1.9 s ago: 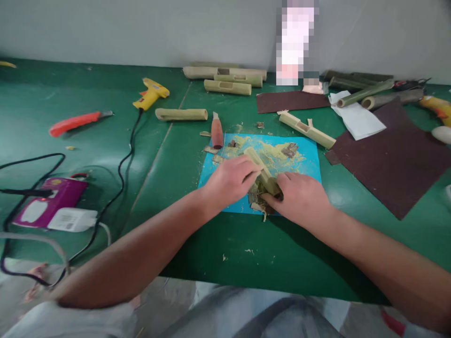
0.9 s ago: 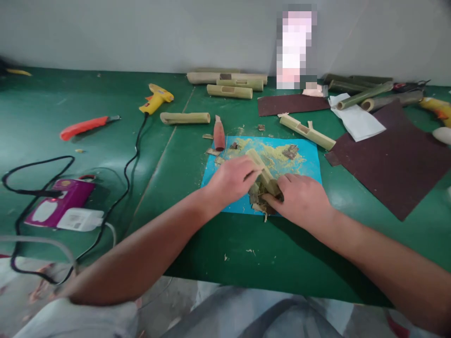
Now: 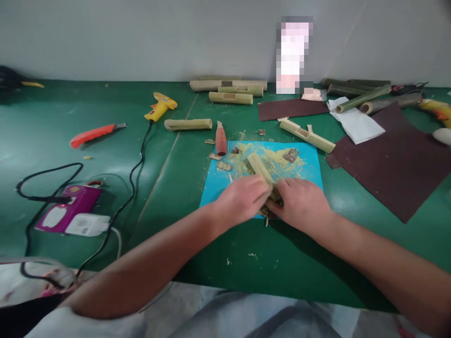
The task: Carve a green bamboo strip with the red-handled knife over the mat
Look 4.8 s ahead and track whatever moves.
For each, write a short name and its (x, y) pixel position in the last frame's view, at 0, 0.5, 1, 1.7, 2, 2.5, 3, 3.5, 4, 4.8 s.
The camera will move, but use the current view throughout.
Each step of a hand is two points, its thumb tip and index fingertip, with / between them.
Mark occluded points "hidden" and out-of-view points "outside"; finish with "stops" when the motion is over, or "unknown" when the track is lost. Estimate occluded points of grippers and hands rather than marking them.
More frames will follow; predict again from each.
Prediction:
green bamboo tube with slot: (265, 177) (265, 177) (266, 178) (272, 170) (277, 171) (274, 171) (280, 163) (298, 139) (294, 148) (296, 145)
small thin scraping blade: (264, 194) (259, 187) (245, 171) (241, 170) (241, 169) (240, 169) stops
left hand: (266, 184)/(264, 191) (265, 182)/(264, 188) (254, 168)/(258, 169) (248, 165)/(254, 165) (248, 165)/(255, 164) (247, 164)/(253, 163) stops
right hand: (269, 196)/(280, 196) (269, 197)/(280, 196) (267, 198)/(279, 195) (289, 178)/(276, 185) (296, 169)/(280, 177) (285, 184)/(276, 178) (281, 177)/(277, 163) (296, 157)/(296, 135) (290, 163)/(291, 149) (290, 163)/(291, 149)

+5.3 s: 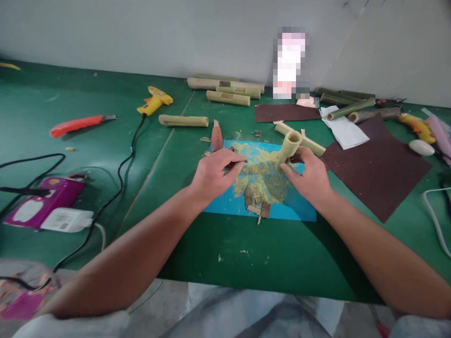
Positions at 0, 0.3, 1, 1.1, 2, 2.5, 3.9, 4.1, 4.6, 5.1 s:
green bamboo tube with slot: (288, 149) (289, 146) (263, 177) (263, 177) (265, 179) (262, 177) (264, 180) (264, 179) (262, 180) (260, 182)
small thin scraping blade: (232, 166) (232, 166) (242, 169) (245, 171) (247, 174) (244, 166) (260, 183) (256, 180) (238, 164) (240, 167)
left hand: (242, 162)/(247, 162) (242, 162)/(247, 161) (249, 167)/(254, 167) (252, 170)/(256, 171) (254, 170)/(258, 169) (249, 164)/(254, 164) (263, 181)/(268, 179) (261, 179)/(267, 177) (245, 162)/(250, 160) (248, 166)/(253, 166)
right hand: (283, 164)/(285, 153) (284, 165)/(285, 153) (270, 189)/(268, 184) (269, 189)/(269, 186) (274, 187)/(277, 186) (271, 188)/(275, 187) (277, 192)/(278, 191) (273, 191)/(276, 190) (265, 196)/(271, 190) (263, 198)/(267, 188)

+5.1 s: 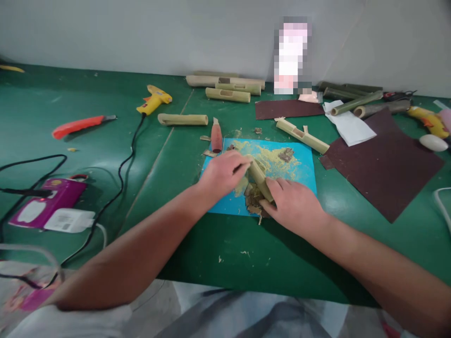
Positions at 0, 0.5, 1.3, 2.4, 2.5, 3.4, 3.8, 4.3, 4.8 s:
small thin scraping blade: (240, 166) (234, 161) (239, 172) (223, 160) (223, 160) (228, 164) (223, 159) stops
left hand: (249, 166)/(253, 166) (243, 158)/(247, 156) (245, 169)/(251, 169) (233, 162)/(237, 162) (233, 161)/(236, 161) (237, 165)/(240, 164) (232, 157)/(236, 152) (233, 161)/(237, 161) (233, 162)/(237, 161)
right hand: (265, 199)/(268, 188) (264, 197)/(264, 185) (256, 203)/(258, 188) (275, 187)/(269, 178) (275, 187)/(270, 179) stops

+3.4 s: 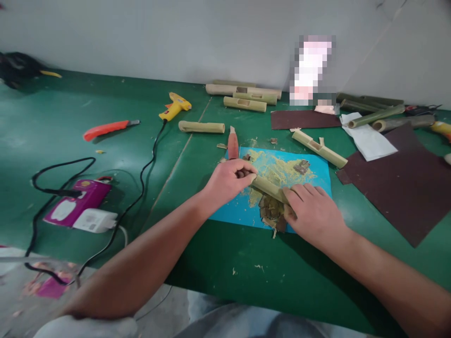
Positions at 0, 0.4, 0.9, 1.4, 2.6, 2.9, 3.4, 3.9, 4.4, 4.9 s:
left hand: (254, 175)/(257, 174) (249, 168)/(253, 162) (250, 172)/(254, 171) (250, 172)/(254, 171) (253, 175)/(255, 176) (253, 175)/(255, 176) (253, 174)/(257, 175) (252, 174)/(256, 169) (252, 177)/(252, 178) (253, 179)/(253, 178)
right hand: (290, 201)/(284, 192) (289, 200)/(284, 193) (290, 200)/(284, 193) (289, 201)/(284, 193) (286, 201)/(282, 194) (286, 202)/(281, 195) (285, 202)/(280, 194) (286, 202)/(280, 193) (284, 203)/(280, 194) (281, 206)/(279, 200)

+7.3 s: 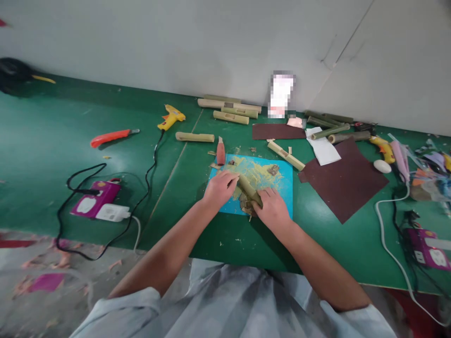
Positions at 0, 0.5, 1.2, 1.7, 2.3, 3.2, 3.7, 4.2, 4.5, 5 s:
small thin scraping blade: (232, 182) (234, 184) hidden hidden (241, 188) (236, 184) (241, 184) (246, 192) (246, 191) (243, 188)
left hand: (239, 181)/(242, 181) (242, 184)/(245, 184) (246, 188)/(247, 189) unknown

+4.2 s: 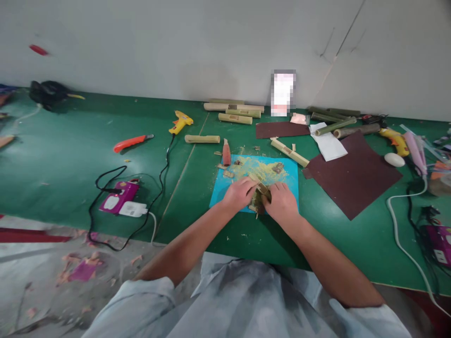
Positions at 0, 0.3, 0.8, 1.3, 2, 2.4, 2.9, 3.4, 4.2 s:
small thin scraping blade: (252, 189) (251, 188) (249, 186) (245, 183) (245, 184) (251, 189) (247, 185) (244, 180) (244, 180)

